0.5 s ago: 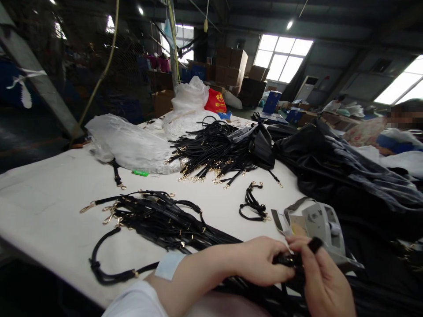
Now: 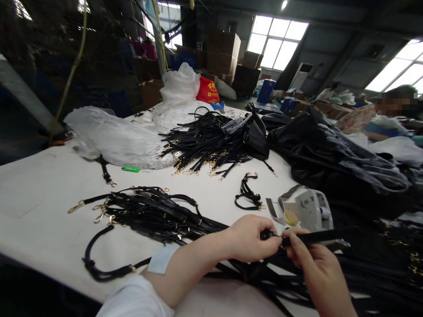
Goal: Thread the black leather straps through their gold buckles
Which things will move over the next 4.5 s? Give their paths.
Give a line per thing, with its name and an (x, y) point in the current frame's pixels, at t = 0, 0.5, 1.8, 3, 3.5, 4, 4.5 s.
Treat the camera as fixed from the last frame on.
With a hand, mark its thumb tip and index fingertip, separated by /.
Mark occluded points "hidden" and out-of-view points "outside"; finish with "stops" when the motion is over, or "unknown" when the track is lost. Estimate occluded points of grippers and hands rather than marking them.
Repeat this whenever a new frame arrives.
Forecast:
long black leather strap: (317, 237) (324, 248) (332, 252) stops
left hand: (279, 244)/(276, 246) (275, 235)/(271, 240) (276, 239)/(276, 243) (267, 238)/(279, 241) (273, 245)/(281, 242) (280, 242)/(278, 244) (277, 237)/(273, 240)
right hand: (290, 236)/(286, 234) (306, 241)/(293, 231) (312, 245)/(300, 237) (304, 242)/(300, 237) (302, 242)/(299, 236) (306, 244)/(296, 236) (314, 243)/(292, 234)

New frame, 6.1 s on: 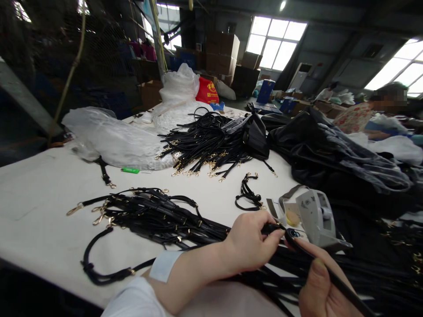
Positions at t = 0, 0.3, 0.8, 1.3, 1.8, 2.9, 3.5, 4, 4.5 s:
long black leather strap: (327, 272) (330, 270) (333, 274) (333, 279) (366, 275) (309, 260) (303, 252) (308, 255) (306, 254)
short black strap with gold buckle: (269, 229) (269, 230) (274, 234) (274, 244) (278, 239) (282, 252) (279, 246) (279, 249) (283, 242)
left hand: (283, 234)/(277, 234) (281, 235)/(277, 236) (285, 240)/(281, 240) (284, 247)/(282, 250) (301, 259)/(290, 243) (312, 275)/(298, 257) (308, 269)/(295, 250) (310, 275)/(294, 253) (299, 247)/(305, 235)
right hand: (310, 265)/(297, 244) (317, 264)/(302, 246) (318, 266)/(300, 244) (316, 271)/(299, 251) (361, 258)/(343, 238) (308, 253)/(298, 262) (302, 253)/(297, 258) (304, 250)/(303, 257) (291, 250)/(296, 241)

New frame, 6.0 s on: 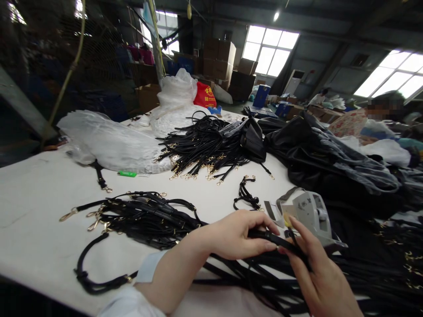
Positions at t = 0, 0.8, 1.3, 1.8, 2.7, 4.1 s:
long black leather strap: (296, 250) (292, 256) (294, 259) (291, 264) (289, 255) (309, 244)
short black strap with gold buckle: (259, 233) (261, 236) (268, 243) (269, 248) (273, 249) (235, 199)
left hand: (278, 251)/(282, 241) (284, 261)/(278, 242) (293, 270)/(288, 253) (294, 278)/(288, 255) (296, 271)/(289, 254) (229, 184)/(215, 197)
right hand: (293, 248)/(288, 219) (294, 255)/(286, 250) (292, 257)/(301, 279) (288, 253)/(298, 281) (288, 253)/(295, 275) (330, 259)/(319, 251)

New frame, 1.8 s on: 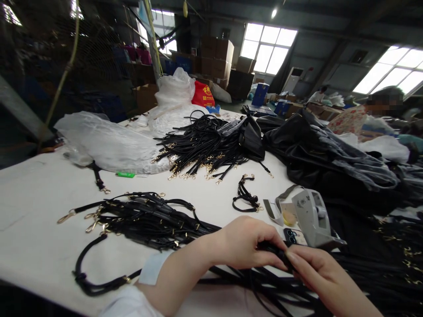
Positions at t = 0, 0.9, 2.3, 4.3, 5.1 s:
long black leather strap: (288, 262) (286, 253) (305, 242) hidden hidden
short black strap with gold buckle: (266, 247) (270, 248) (231, 198) hidden hidden
long black leather strap: hidden hidden hidden (254, 179) (265, 228)
left hand: (290, 277)/(285, 254) (292, 269)/(286, 253) (224, 183)/(211, 197) (255, 212)/(248, 215) (287, 258)/(276, 262)
right hand: (285, 251)/(295, 279) (285, 251)/(293, 273) (327, 256)/(316, 249) (285, 246)/(274, 239) (341, 298)/(329, 309)

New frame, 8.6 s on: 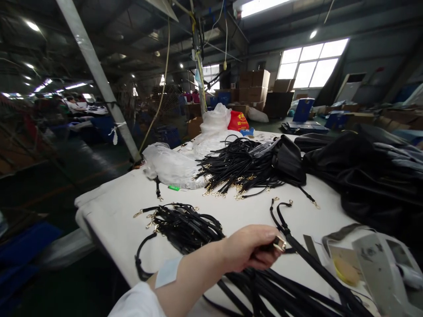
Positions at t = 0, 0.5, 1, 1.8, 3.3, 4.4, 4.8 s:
long black leather strap: hidden hidden (324, 289) (369, 303) (389, 304) outside outside
short black strap with gold buckle: (275, 245) (267, 249) (285, 259) (293, 264) (299, 275) (302, 271) (301, 268)
left hand: (281, 237)/(276, 250) (265, 225)/(270, 248) (318, 278)/(306, 285) (298, 264)/(297, 273) (297, 283)/(305, 284) (294, 268)/(306, 272) (294, 274)/(305, 273)

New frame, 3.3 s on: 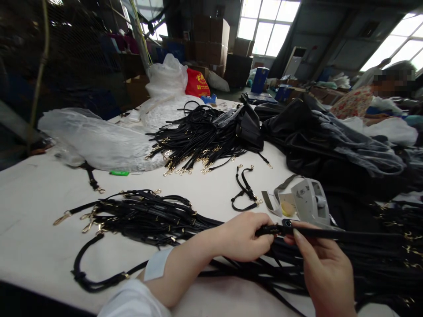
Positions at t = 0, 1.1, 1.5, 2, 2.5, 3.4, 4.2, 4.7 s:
long black leather strap: (330, 234) (336, 263) (334, 261) (335, 262) (334, 261) (329, 261) (349, 247) (313, 245)
left hand: (268, 242)/(274, 239) (267, 231)/(275, 230) (266, 236)/(274, 231) (274, 228)/(271, 232) (277, 234)/(274, 238) (275, 233)/(272, 236) (279, 244)/(278, 234) (289, 247)/(281, 237)
right hand: (293, 234)/(296, 225) (304, 246)/(308, 243) (302, 243)/(305, 240) (301, 244)/(304, 241) (295, 244)/(298, 236) (299, 245)/(290, 236) (325, 234)/(318, 222) (321, 233)/(311, 243)

